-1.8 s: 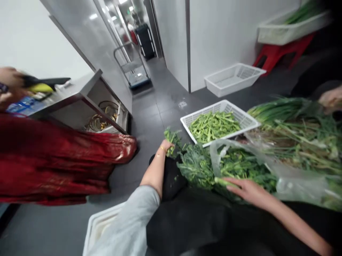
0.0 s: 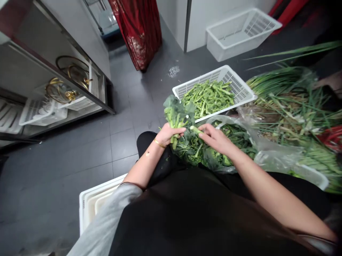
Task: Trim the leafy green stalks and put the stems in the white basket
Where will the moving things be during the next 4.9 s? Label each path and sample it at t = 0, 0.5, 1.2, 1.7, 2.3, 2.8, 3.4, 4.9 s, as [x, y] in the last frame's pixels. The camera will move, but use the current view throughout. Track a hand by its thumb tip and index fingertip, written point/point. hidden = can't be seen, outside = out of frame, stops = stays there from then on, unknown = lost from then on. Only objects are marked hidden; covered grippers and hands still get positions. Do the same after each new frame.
bunch of leafy green stalks: [176, 119] [172, 126] [170, 123] [177, 121] [179, 121] [181, 126] [184, 128] [189, 128]
single leafy green stalk: [195, 131] [192, 125] [189, 124] hidden hidden hidden hidden hidden
left hand: [187, 130]/[184, 128] [185, 133]/[183, 134] [181, 129]/[178, 131] [193, 132]/[188, 131] [191, 133]/[187, 130] [192, 131]/[188, 131] [191, 134]/[191, 134] [198, 138]/[194, 134]
right hand: [199, 136]/[199, 131] [189, 137]/[187, 138] [183, 153]/[185, 155] [192, 120]/[195, 128] [190, 123]/[194, 133] [194, 130]/[193, 132] [193, 128]/[197, 131] [201, 146]/[197, 152]

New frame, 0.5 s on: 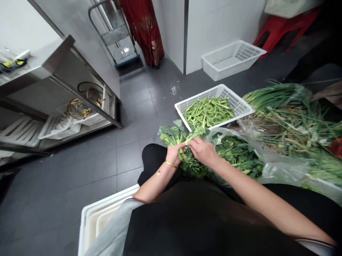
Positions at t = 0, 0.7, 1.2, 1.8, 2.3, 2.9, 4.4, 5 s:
bunch of leafy green stalks: [174, 138] [172, 135] [178, 133] [181, 133] [183, 137] [185, 140] [189, 139] [201, 126]
left hand: [187, 144]/[185, 145] [182, 140]/[180, 142] [193, 143]/[189, 142] [192, 143]/[188, 141] [193, 142]/[190, 142] [192, 144]/[193, 145] [198, 147]/[194, 144] [207, 128]/[204, 130]
right hand: [190, 147]/[189, 148] [185, 163]/[188, 165] [192, 132]/[195, 139] [190, 135]/[195, 143] [195, 141]/[194, 143] [193, 139]/[198, 142] [202, 156]/[199, 162] [210, 144]/[206, 145]

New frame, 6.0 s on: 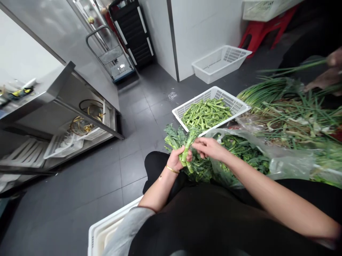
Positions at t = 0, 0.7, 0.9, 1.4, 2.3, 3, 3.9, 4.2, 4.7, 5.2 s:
bunch of leafy green stalks: [181, 142] [180, 144] [177, 141] [181, 138] [215, 109] [191, 134] [190, 137] [189, 138] [195, 135] [183, 137]
left hand: [185, 145]/[188, 148] [193, 151]/[189, 147] [191, 146]/[187, 143] [193, 143]/[191, 141] [218, 118]/[219, 114] [201, 144]/[196, 143] unknown
right hand: [194, 154]/[196, 153] [192, 140]/[198, 149] [193, 149]/[198, 156] [193, 161]/[197, 165] [222, 143]/[219, 144] [202, 143]/[207, 149] [198, 158]/[202, 161] [201, 148]/[208, 152] [206, 147]/[216, 155] [199, 170]/[202, 167]

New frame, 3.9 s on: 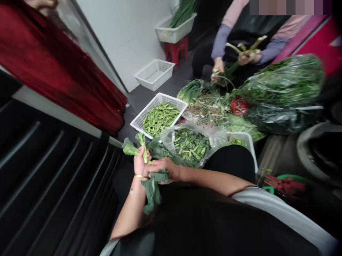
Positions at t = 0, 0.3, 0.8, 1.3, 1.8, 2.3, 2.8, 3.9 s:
bunch of leafy green stalks: [142, 151] [141, 153] [146, 148] [136, 153] [142, 153] [159, 137] [153, 148] [151, 152]
right hand: [155, 168]/[160, 169] [155, 157]/[162, 159] [157, 156]/[167, 159] [161, 178]/[164, 174] [161, 120]/[164, 126] [156, 144]/[162, 146] [149, 145]/[157, 149] [150, 156]/[156, 160]

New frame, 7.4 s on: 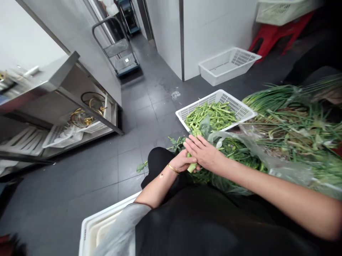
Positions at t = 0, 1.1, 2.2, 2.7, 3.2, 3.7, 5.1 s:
bunch of leafy green stalks: [196, 146] [177, 136] [173, 139] [175, 134] [174, 136] [176, 139] [183, 134]
left hand: [198, 160]/[202, 153] [187, 144]/[183, 141] [185, 145]/[180, 144] [185, 143]/[183, 142] [180, 145]/[181, 146] [188, 147]/[186, 148] [190, 140]/[192, 142]
right hand: [194, 154]/[183, 145] [187, 144]/[191, 150] [184, 144]/[186, 146] [184, 144]/[186, 145] [184, 140]/[188, 146] [186, 135]/[195, 142] unknown

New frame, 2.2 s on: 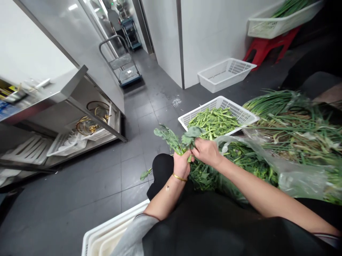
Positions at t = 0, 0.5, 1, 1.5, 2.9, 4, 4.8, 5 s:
bunch of leafy green stalks: [181, 142] [182, 138] [181, 140] [184, 143] [189, 137] [188, 143] [187, 138] [191, 139]
left hand: [193, 148]/[188, 148] [193, 146]/[190, 146] [188, 148]/[189, 149] [196, 150]/[194, 152] [197, 143]/[199, 145] [195, 148]/[195, 155] [195, 144]/[195, 144] [202, 145]/[197, 142]
right hand: [192, 148]/[194, 150] [192, 147]/[193, 148] [191, 143]/[196, 149] [194, 139]/[202, 145] unknown

